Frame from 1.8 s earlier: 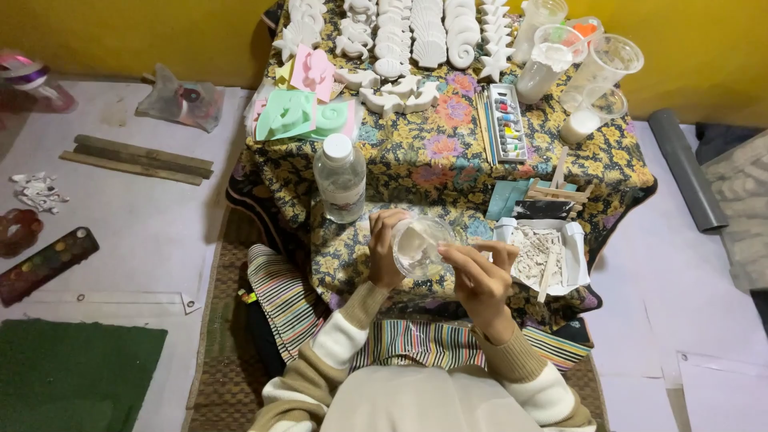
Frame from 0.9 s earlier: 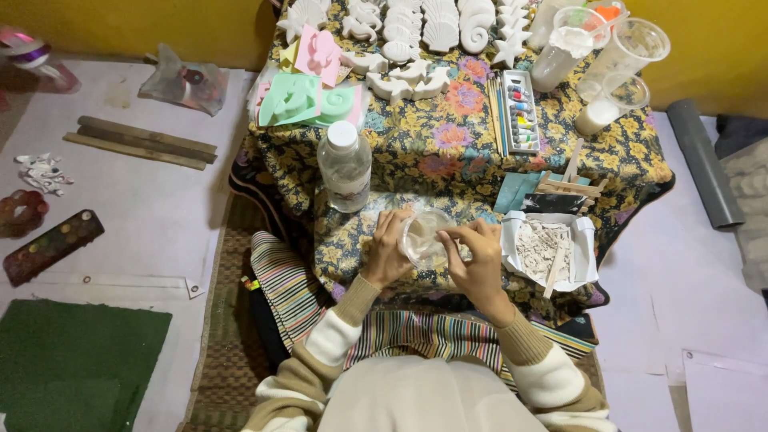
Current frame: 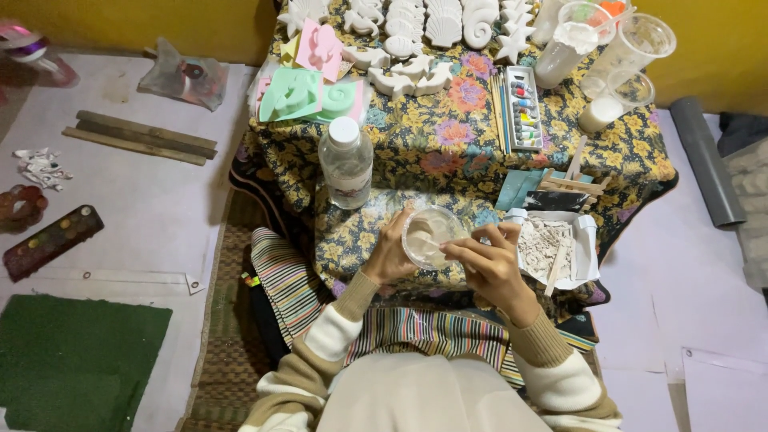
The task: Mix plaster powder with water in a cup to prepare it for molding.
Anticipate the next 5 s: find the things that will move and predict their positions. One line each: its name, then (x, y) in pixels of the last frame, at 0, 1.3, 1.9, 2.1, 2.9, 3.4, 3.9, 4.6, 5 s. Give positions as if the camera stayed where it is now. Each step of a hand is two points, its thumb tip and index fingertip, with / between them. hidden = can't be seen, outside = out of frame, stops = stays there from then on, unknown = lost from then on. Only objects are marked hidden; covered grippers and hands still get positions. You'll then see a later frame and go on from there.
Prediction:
left hand: (431, 258)/(423, 221) (440, 248)/(417, 216) (443, 251)/(426, 221) (437, 242)/(421, 217) (443, 253)/(427, 220) (441, 261)/(433, 222) (442, 261)/(431, 225) (439, 245)/(427, 219) (438, 240)/(423, 215)
right hand: (465, 245)/(442, 253) (459, 245)/(443, 249) (452, 249)/(436, 246) (452, 238)/(446, 241) (455, 243)/(438, 249) (463, 260)/(442, 261) (462, 257)/(437, 266) (449, 243)/(438, 243) (466, 236)/(457, 238)

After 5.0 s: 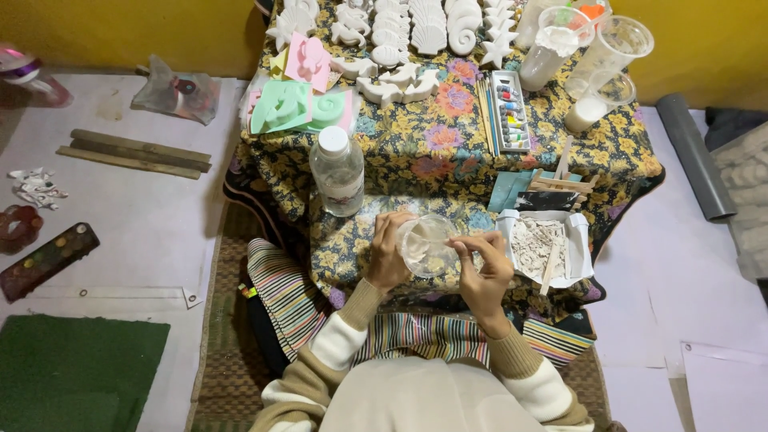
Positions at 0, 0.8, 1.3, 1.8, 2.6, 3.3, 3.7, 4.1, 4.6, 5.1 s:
clear plastic stirring spoon: (434, 242) (429, 249) (430, 242) (434, 246) (432, 240) (421, 242) (423, 236) (425, 243) (419, 243) (415, 251)
left hand: (431, 244)/(416, 220) (436, 252)/(419, 222) (437, 256)/(422, 226) (434, 250)/(421, 225) (435, 262)/(422, 226) (431, 263)/(413, 220) (439, 262)/(421, 221) stops
right hand: (457, 239)/(448, 241) (455, 247)/(438, 255) (454, 244)/(438, 252) (462, 246)/(449, 249) (452, 234)/(444, 243) (425, 231)/(428, 240) (426, 233)/(426, 238) (433, 248)/(426, 253) (435, 248)/(422, 254) (436, 252)/(420, 259)

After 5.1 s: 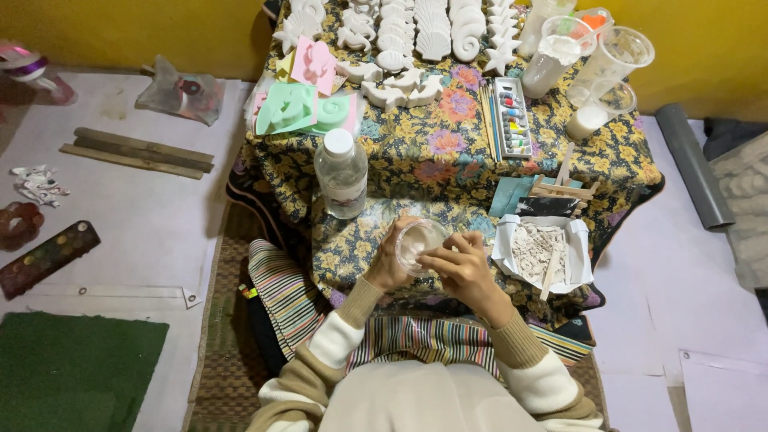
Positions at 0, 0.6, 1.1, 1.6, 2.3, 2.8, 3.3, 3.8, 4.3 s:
clear plastic mixing cup: (421, 246) (428, 244) (426, 245) (435, 244) (421, 236) (435, 248) (428, 247) (439, 247) (432, 236)
clear plastic stirring spoon: (416, 254) (433, 244) (433, 241) (443, 249) (454, 236) (430, 261) (427, 258) (439, 252) (446, 241)
left hand: (438, 265)/(420, 222) (438, 248)/(422, 221) (438, 248)/(422, 219) (444, 244)/(427, 219) (439, 247)/(411, 210) (445, 256)/(430, 225) (441, 252)/(425, 224) (442, 245)/(434, 223) (441, 240)/(427, 212)
right hand: (437, 255)/(421, 262) (447, 237)/(442, 241) (455, 252)/(440, 253) (460, 245)/(452, 246) (495, 255)/(489, 259) (449, 262)/(435, 259) (445, 255)/(435, 264) (450, 242)/(443, 245) (477, 240)/(474, 238)

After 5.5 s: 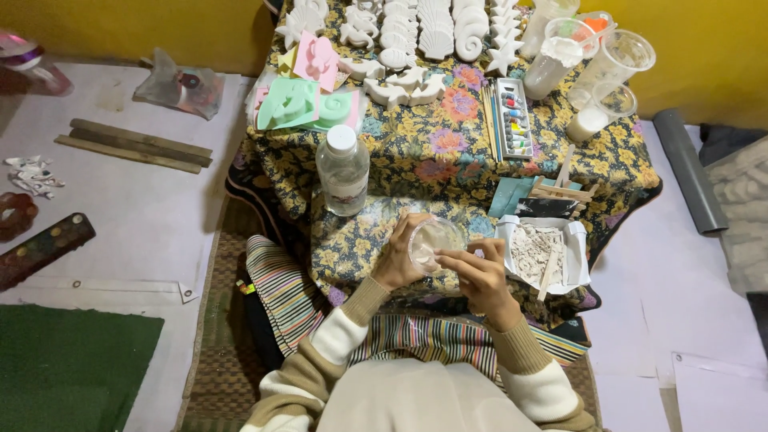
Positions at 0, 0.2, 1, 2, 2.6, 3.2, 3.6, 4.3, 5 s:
clear plastic mixing cup: (436, 245) (433, 240) (432, 240) (445, 240) (447, 225) (460, 208) (506, 171) (539, 117) (546, 110)
clear plastic stirring spoon: (431, 251) (431, 237) (438, 238) (449, 243) (454, 224) (474, 199) hidden hidden hidden
plastic powder spoon: hidden hidden hidden hidden hidden hidden hidden (631, 42) (674, 35)
left hand: (445, 267)/(432, 220) (444, 263)/(431, 216) (451, 261)/(433, 212) (459, 260)/(448, 214) (469, 257)/(454, 201) (479, 235)/(464, 185) (533, 192)/(512, 143) (582, 111)/(570, 107) (583, 106)/(564, 75)
right hand: (464, 256)/(439, 260) (449, 244)/(434, 246) (454, 233)/(443, 239) (469, 243)/(459, 250) (465, 225)/(459, 226) (486, 198)/(493, 193) (612, 66)/(636, 49) (659, 15)/(639, 26) (696, 11)/(685, 12)

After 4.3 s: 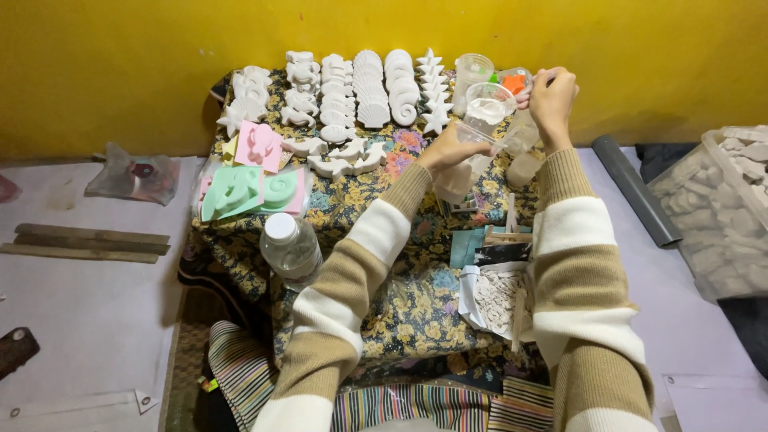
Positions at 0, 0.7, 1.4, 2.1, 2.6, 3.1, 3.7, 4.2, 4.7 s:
clear plastic mixing cup: (463, 162) (470, 154) (475, 153) (425, 255) (381, 326) stops
clear plastic stirring spoon: hidden hidden hidden hidden (389, 317) (386, 327) (385, 322) (390, 339) (383, 336)
plastic powder spoon: (528, 91) (553, 86) (533, 84) hidden hidden hidden hidden hidden hidden
left hand: (496, 152)/(487, 150) (495, 149)/(479, 123) (503, 155)/(471, 107) (439, 282)/(422, 219) (398, 351)/(380, 294) (393, 347)/(377, 292) (405, 338)/(377, 293) (405, 339)/(374, 306) (404, 339)/(373, 302)
right hand: (543, 69)/(531, 78) (563, 66)/(555, 68) (588, 73)/(579, 65) (481, 219)/(479, 184) (399, 319)/(395, 321) (395, 322)/(395, 332) (397, 321)/(393, 333) (408, 340)/(399, 344) (396, 334)/(392, 342)

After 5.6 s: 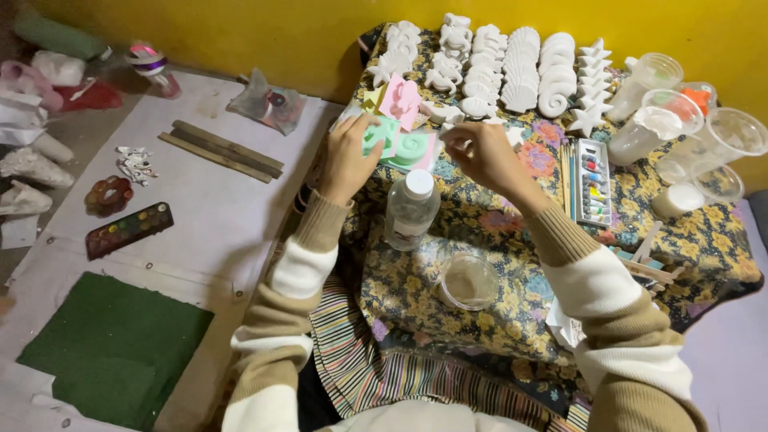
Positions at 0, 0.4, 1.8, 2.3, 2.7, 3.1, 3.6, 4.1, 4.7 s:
clear plastic mixing cup: (469, 282) (469, 282) (469, 282) (469, 282) (469, 282) (469, 282) (469, 282) (469, 282) (470, 302)
pink silicone mold: (401, 101) (401, 101) (438, 118) (423, 127) (426, 130) (419, 149) stops
yellow shell silicone mold: hidden hidden (402, 99) (410, 96) (421, 88) (471, 35) (548, 190) (535, 287) (504, 310)
small white round cap: hidden hidden hidden hidden hidden hidden (555, 201) (525, 238) (497, 274)
left hand: (381, 140)/(380, 126) (385, 139)/(377, 119) (393, 127)/(380, 107) (410, 99)/(400, 80) (418, 95)/(409, 70) (471, 47)/(460, 10) (530, 174)/(540, 179) (516, 240)/(505, 232) (444, 336)/(443, 281)
right hand: (450, 154)/(443, 150) (406, 163)/(407, 139) (440, 135)/(434, 96) (417, 147)/(418, 112) (419, 141)/(427, 113) (486, 64)/(514, 13) (571, 189)/(589, 177) (549, 282)/(563, 279) (522, 305)/(532, 301)

